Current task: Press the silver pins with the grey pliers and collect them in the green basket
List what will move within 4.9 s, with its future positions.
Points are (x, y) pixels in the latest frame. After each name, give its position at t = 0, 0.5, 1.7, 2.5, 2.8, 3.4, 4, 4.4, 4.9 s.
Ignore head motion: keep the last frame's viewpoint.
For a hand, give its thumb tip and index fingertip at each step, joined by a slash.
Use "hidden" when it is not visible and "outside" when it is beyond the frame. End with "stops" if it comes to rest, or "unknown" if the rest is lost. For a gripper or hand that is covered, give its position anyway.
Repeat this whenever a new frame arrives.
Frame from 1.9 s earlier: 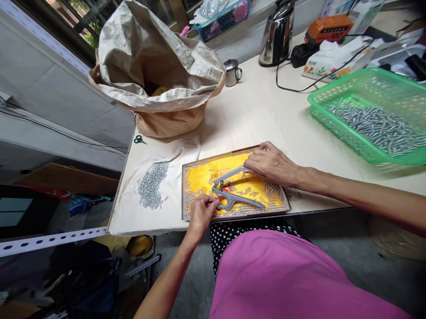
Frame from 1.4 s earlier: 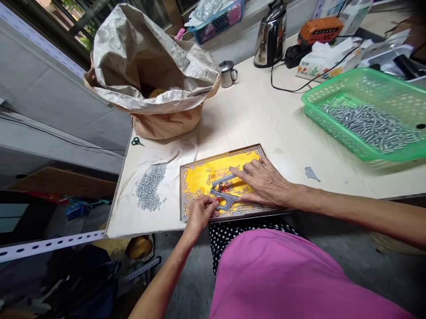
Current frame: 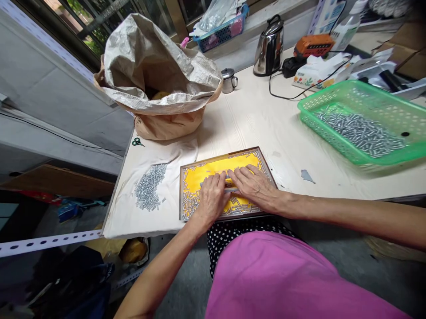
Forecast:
left hand: (225, 190)/(227, 174) (230, 186)/(235, 174) (155, 210)/(158, 212) (218, 201)/(218, 202) (219, 203)/(218, 205) (220, 203)/(219, 206) (218, 202)/(218, 206) (230, 198)/(227, 176) (232, 185)/(231, 181)
right hand: (237, 184)/(230, 174) (235, 186)/(237, 171) (249, 174)/(251, 173) (243, 168)/(249, 168) (244, 169)/(248, 168) (244, 208)/(236, 171) (245, 201)/(237, 173) (239, 188)/(225, 175) (242, 178)/(237, 179)

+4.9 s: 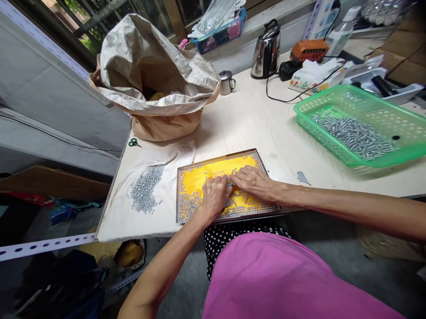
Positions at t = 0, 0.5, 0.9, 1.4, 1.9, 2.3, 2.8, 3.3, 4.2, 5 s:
grey pliers: (230, 186) (234, 176) (233, 183) (228, 194) (225, 192) (227, 191) (228, 191) (227, 191) (226, 193) (229, 186)
silver pin: hidden hidden hidden hidden (200, 203) (218, 199) (220, 202) (219, 203) hidden hidden
left hand: (229, 187)/(228, 182) (240, 187)/(245, 190) (164, 196)/(167, 196) (151, 215)/(154, 215) (199, 206)/(200, 204) (219, 199)/(218, 202) (221, 202)/(219, 203) (225, 201)/(219, 205) (220, 201)/(216, 196) (228, 189)/(228, 179)
right hand: (238, 180)/(234, 181) (249, 162)/(251, 161) (257, 166)/(261, 162) (245, 171)/(249, 169) (239, 168)/(244, 166) (239, 168)/(245, 166) (241, 180)/(243, 168) (239, 183)/(238, 167) (242, 198)/(236, 172) (239, 182)/(237, 185)

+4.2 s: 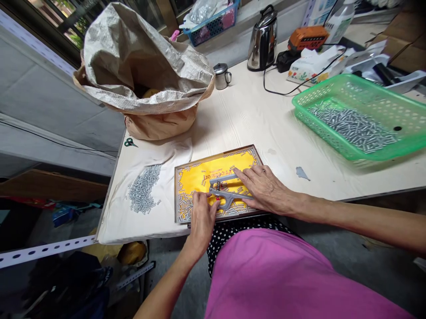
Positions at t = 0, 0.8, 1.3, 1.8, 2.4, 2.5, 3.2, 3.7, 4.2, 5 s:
grey pliers: (224, 191) (228, 184) (234, 175) (227, 191) stops
silver pin: hidden hidden hidden hidden hidden hidden (203, 201) (216, 201) stops
left hand: (219, 199)/(214, 194) (227, 186)/(226, 177) (241, 191)/(242, 191) (150, 211)/(151, 212) (147, 217)/(149, 213) (149, 215)/(149, 213) (201, 203)/(200, 201) (220, 199)/(216, 203) (221, 203)/(217, 206) (220, 204)/(217, 206)
right hand: (241, 196)/(234, 170) (237, 179)/(236, 182) (242, 161)/(248, 162) (246, 168)/(249, 166) (236, 172)/(241, 169) (235, 171)/(241, 167) (234, 170)/(242, 167) (231, 171)/(239, 166) (232, 169)/(238, 165) (238, 198)/(229, 167)

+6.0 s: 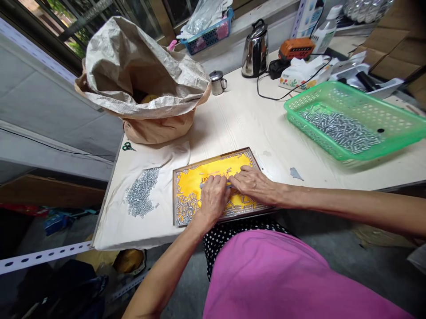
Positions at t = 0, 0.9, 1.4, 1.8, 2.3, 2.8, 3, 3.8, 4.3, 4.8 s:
grey pliers: (229, 185) (232, 180) (226, 196) (224, 196) (220, 194) (220, 194) (219, 194) (219, 197) (219, 197) (225, 189)
silver pin: hidden hidden hidden (143, 216) (212, 201) (213, 204) (213, 205) (213, 207) (212, 207) hidden
left hand: (225, 189)/(227, 186) (175, 192)/(176, 190) (142, 219)/(142, 222) (144, 217)/(144, 214) (212, 202)/(211, 204) (213, 205)/(212, 208) (214, 207)/(212, 209) (213, 207)/(212, 211) (212, 207)/(211, 209) (225, 194)/(222, 176)
right hand: (237, 182)/(235, 186) (255, 163)/(257, 156) (248, 179)/(251, 175) (243, 176)/(247, 175) (237, 172)/(240, 173) (234, 172)/(238, 173) (230, 172)/(232, 171) (234, 208)/(224, 173) (239, 199)/(226, 176) (232, 190)/(226, 177)

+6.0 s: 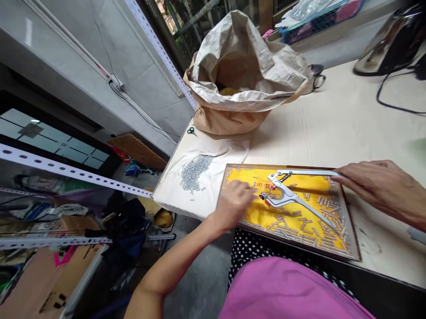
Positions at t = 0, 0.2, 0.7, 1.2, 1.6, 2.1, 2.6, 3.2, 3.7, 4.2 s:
grey pliers: (284, 199) (285, 199) (277, 202) (274, 202) (275, 202) (275, 203) (275, 205) (274, 203) (282, 198) (291, 191)
silver pin: hidden hidden (213, 196) (255, 203) (256, 205) (259, 208) (259, 209) hidden hidden hidden
left hand: (250, 198)/(253, 194) (197, 196)/(201, 197) (213, 199)/(215, 199) (253, 205)/(256, 208) (258, 205)/(255, 207) (264, 211)/(258, 212) (262, 211)/(258, 212) (267, 210)/(265, 190) (278, 201)/(282, 186) (286, 197)/(295, 186)

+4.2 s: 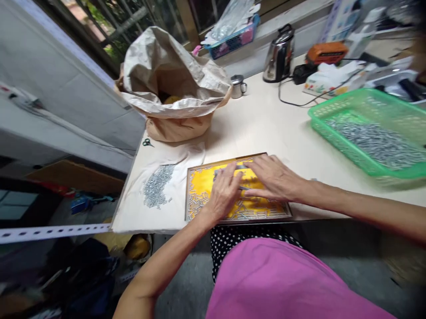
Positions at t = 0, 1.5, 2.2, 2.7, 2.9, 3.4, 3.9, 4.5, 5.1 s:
grey pliers: (240, 181) (231, 197) (231, 195) (229, 195) (230, 195) (231, 197) (229, 195) (240, 185) (237, 172)
silver pin: hidden (215, 199) (222, 205) (223, 205) (223, 205) (224, 206) hidden hidden hidden
left hand: (238, 187)/(242, 176) (213, 203)/(214, 204) (221, 204)/(221, 207) (225, 205)/(222, 208) (225, 205)/(222, 208) (224, 206)/(222, 210) (227, 202)/(222, 189) (237, 188)/(237, 180) (232, 188)/(234, 182)
right hand: (247, 186)/(246, 169) (247, 176)/(254, 176) (245, 177)/(252, 176) (238, 175)/(242, 171) (239, 199)/(239, 173) (246, 203)/(238, 176) (249, 200)/(236, 179) (248, 181)/(247, 184) (262, 159)/(264, 158)

